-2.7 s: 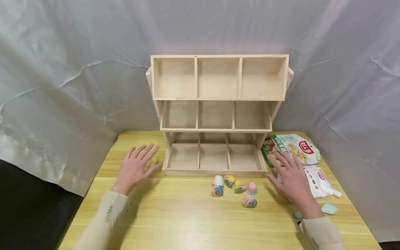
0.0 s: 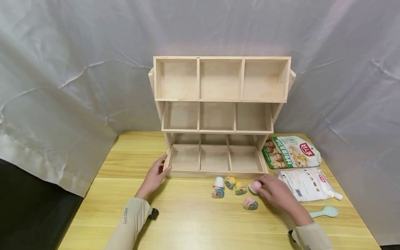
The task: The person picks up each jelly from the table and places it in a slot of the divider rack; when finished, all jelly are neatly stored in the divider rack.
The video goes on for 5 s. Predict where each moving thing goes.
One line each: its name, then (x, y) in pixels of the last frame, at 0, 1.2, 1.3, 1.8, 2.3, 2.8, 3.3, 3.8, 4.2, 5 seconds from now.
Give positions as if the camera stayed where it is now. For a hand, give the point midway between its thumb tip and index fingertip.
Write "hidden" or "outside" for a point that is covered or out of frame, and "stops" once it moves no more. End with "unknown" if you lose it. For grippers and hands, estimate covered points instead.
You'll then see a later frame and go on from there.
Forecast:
pink jelly cup: (255, 187) (260, 172) (261, 171) (265, 169) (265, 168) (264, 167) (261, 166) (247, 159) (230, 153) (202, 148)
right hand: (257, 185) (262, 169) (263, 168) (263, 167) (261, 166) (258, 164) (257, 163) (244, 157) (230, 152) (203, 147)

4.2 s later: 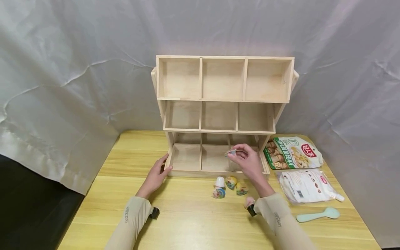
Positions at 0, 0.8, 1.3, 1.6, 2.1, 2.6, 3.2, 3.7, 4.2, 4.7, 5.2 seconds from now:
pink jelly cup: (232, 153) (204, 148) (200, 146) (198, 145) (191, 146) (181, 148) (181, 151) (180, 154) stops
right hand: (232, 152) (204, 146) (200, 144) (198, 145) (190, 146) (181, 148) (179, 151) (179, 154) (180, 152) (191, 154) (236, 175)

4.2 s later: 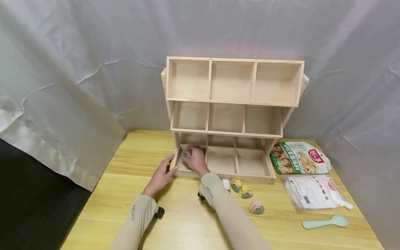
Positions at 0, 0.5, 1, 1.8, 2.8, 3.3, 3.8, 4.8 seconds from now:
pink jelly cup: hidden hidden (257, 208) (257, 208) (257, 205) (257, 191) (253, 176) (240, 171)
right hand: (185, 152) (197, 154) (242, 177) (255, 199) (253, 200) (254, 185) (251, 169) (237, 164)

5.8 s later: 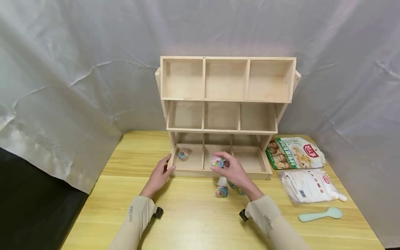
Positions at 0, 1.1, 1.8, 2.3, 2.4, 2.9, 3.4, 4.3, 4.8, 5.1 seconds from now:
pink jelly cup: (219, 163) (201, 157) (196, 160) stops
right hand: (213, 161) (198, 159) (192, 163) (191, 162) (192, 162) (193, 163) (193, 163) (201, 158) (228, 159) (250, 159)

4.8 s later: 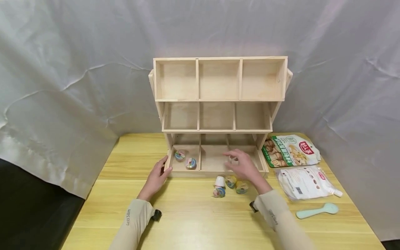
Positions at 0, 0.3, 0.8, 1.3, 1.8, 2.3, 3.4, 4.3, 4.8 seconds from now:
white jelly cup: (219, 192) (219, 192) (219, 192) (219, 192) (219, 192) (220, 192) (222, 197) (221, 187) (218, 181)
left hand: (171, 161) (171, 162) (171, 161) (175, 161) (213, 181) (220, 190) (224, 195) (226, 184) (224, 179)
right hand: (224, 159) (246, 158) (259, 159) stops

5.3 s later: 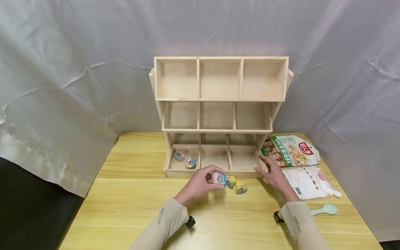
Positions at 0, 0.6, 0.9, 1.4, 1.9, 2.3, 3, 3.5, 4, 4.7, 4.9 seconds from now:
white jelly cup: (218, 178) (218, 164) (221, 160) (221, 154) stops
left hand: (226, 182) (226, 165) (227, 161) (227, 154) (228, 153) (228, 153) (228, 157) (228, 156) (228, 154) (226, 176) (224, 181)

